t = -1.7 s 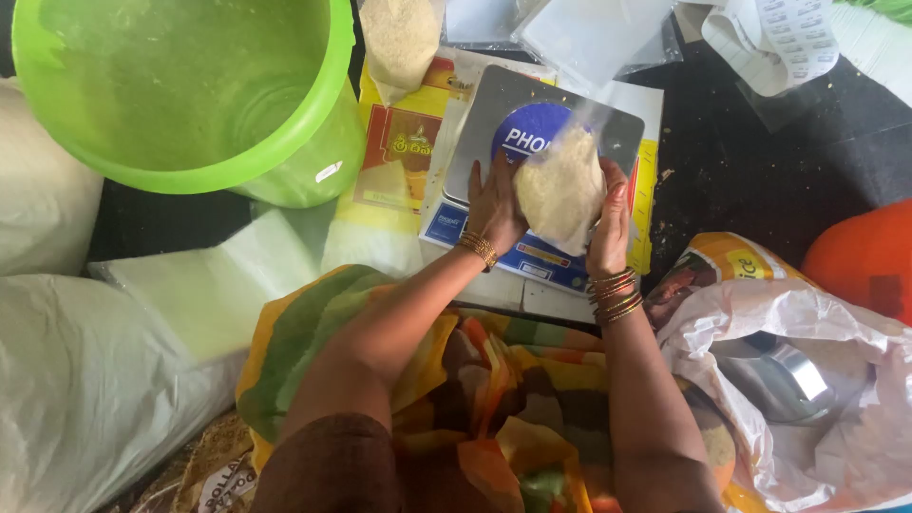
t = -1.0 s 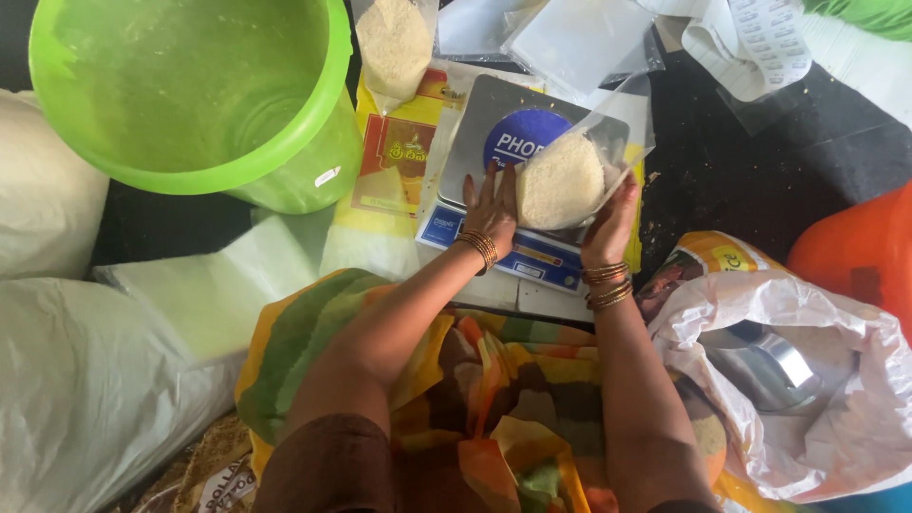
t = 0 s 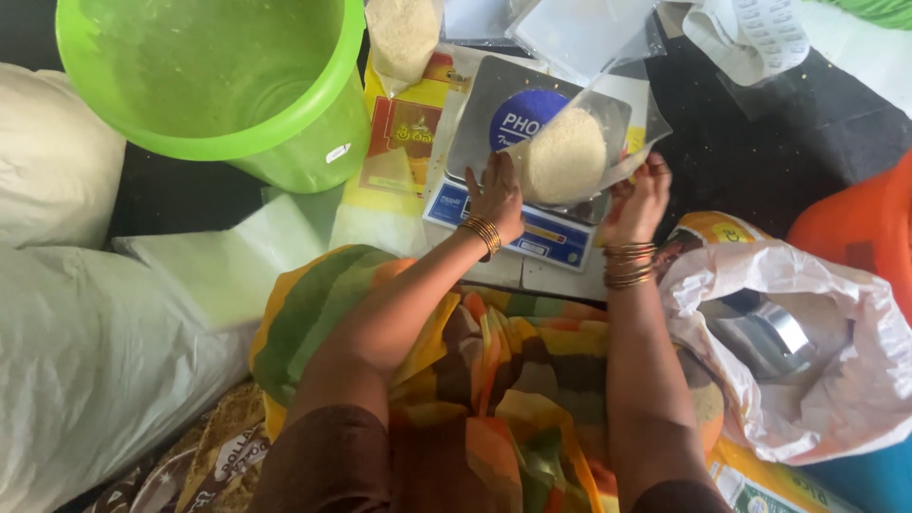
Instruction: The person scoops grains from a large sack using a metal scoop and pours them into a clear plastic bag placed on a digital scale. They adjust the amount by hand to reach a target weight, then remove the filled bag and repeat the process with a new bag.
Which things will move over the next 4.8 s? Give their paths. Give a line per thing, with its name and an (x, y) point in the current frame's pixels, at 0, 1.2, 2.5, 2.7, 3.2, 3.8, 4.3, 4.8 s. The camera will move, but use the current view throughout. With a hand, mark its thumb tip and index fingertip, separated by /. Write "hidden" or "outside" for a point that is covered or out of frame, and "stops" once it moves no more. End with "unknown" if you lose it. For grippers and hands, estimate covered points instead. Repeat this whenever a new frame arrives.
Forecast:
left hand: (517, 214)/(503, 153) (481, 360)/(486, 353) (486, 292)/(491, 278) (478, 315)/(485, 308) (506, 253)/(501, 233) (469, 187)/(475, 177) (440, 314)/(509, 240) (458, 279)/(493, 234)
right hand: (643, 165)/(650, 148) (679, 304)/(681, 303) (840, 321)/(829, 328) (808, 261)/(791, 275) (757, 79)/(726, 77) (837, 277)/(809, 278) (677, 304)/(683, 296) (672, 286)/(672, 280)

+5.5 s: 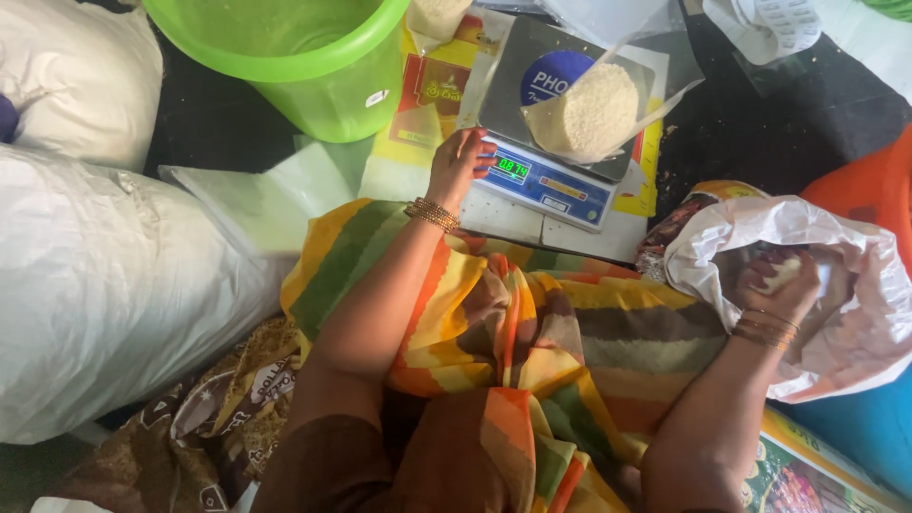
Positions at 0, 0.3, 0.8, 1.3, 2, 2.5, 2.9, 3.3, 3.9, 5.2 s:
left hand: (476, 131)/(486, 132) (476, 113)/(487, 118) (499, 127)/(505, 138) (497, 133)/(503, 143) (494, 134)/(499, 146) (493, 140)/(496, 154) (493, 144)/(497, 157) (496, 142)/(502, 155) stops
right hand: (802, 249)/(789, 254) (863, 245)/(843, 253) (812, 55)/(793, 69) (782, 36)/(753, 45) (721, 259)/(724, 259) (682, 219)/(690, 197) (751, 214)/(734, 210) (817, 255)/(800, 257) (871, 193)/(848, 198) (797, 253)/(780, 251)

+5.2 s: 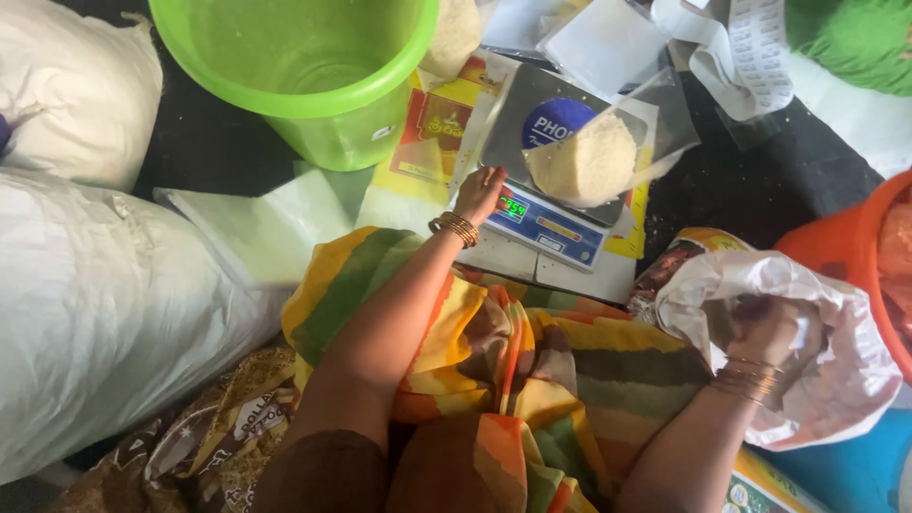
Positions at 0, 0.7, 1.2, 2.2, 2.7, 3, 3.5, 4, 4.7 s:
right hand: (774, 287)/(759, 285) (664, 265)/(683, 234) (762, 276)/(747, 281) (815, 95)/(786, 105) (798, 121)/(775, 136) (844, 254)/(814, 277) (691, 278)/(691, 275) (716, 270)/(707, 278) (817, 286)/(807, 284)

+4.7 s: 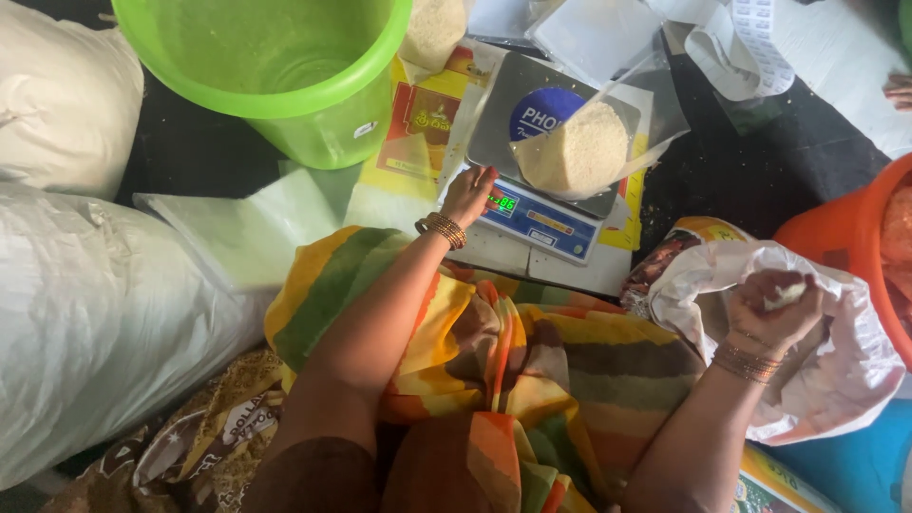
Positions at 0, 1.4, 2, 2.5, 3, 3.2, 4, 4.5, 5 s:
clear plastic bag filled with grains: (587, 147) (587, 147) (587, 147) (587, 147) (587, 147) (596, 154) outside outside outside
left hand: (494, 167)/(497, 177) (498, 167)/(499, 179) (495, 169)/(497, 182) (497, 170)/(499, 179) (486, 127)/(488, 145) (524, 136)/(529, 149) (538, 111)/(545, 120) (529, 99)/(537, 113) (518, 130)/(507, 117)
right hand: (813, 279)/(803, 276) (752, 298)/(755, 305) (697, 273)/(706, 277) (736, 289)/(744, 295) (712, 208)/(729, 178) (684, 165)/(688, 138) outside (538, 47)/(541, 14) (559, 311)/(562, 301)

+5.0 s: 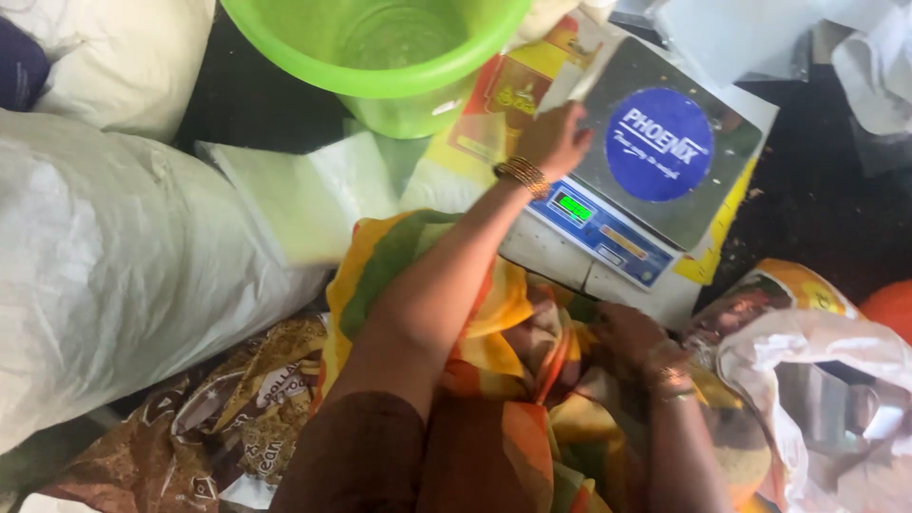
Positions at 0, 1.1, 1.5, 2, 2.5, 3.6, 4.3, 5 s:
empty clear plastic bag: (476, 138) (463, 122) (557, 143) (645, 203) (714, 241) (588, 230) (651, 236) (632, 256)
left hand: (589, 129)/(580, 112) (490, 174)/(479, 162) (586, 211)/(560, 210) (619, 251)/(622, 244) (607, 222)/(597, 207) (620, 233)/(579, 231) (619, 219)/(577, 222) (601, 207)/(615, 201)
right hand: (590, 326)/(596, 316) (574, 296)/(572, 281) (595, 261)/(580, 242) (650, 242)/(653, 227) (709, 238)/(704, 227) (579, 256)/(602, 233) (724, 239)/(717, 233) (689, 253)/(682, 242)

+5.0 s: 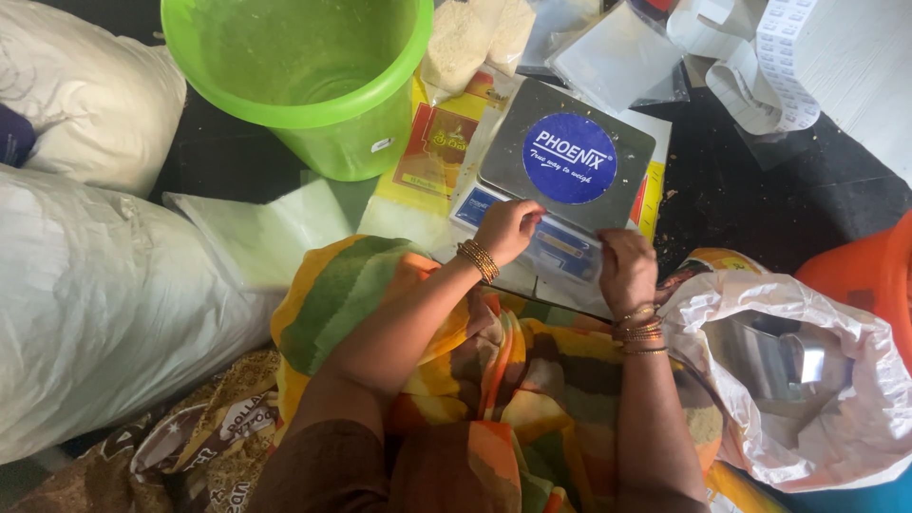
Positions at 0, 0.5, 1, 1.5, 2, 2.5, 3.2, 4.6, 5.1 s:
empty clear plastic bag: (566, 254) (541, 257) (494, 246) (587, 272) (569, 259) (553, 269) (527, 252) (514, 268) (518, 240)
metal scoop: (782, 361) (782, 361) (782, 361) (782, 361) (782, 361) (782, 361) (782, 361) (727, 355) (854, 409)
left hand: (534, 217)/(545, 211) (546, 233)/(565, 220) (564, 264)/(576, 242) (598, 369)/(592, 368) (553, 326)/(577, 305) (564, 339)/(600, 314) (477, 254)/(500, 216) (469, 260)/(491, 234) (467, 249)/(488, 216)
right hand: (608, 240)/(599, 232) (564, 269)/(557, 242) (535, 290)/(530, 265) (557, 244)/(562, 228) (555, 247)/(568, 223) (525, 275)/(547, 223) (592, 344)/(586, 335) (719, 356)/(735, 367) (772, 331)/(790, 349)

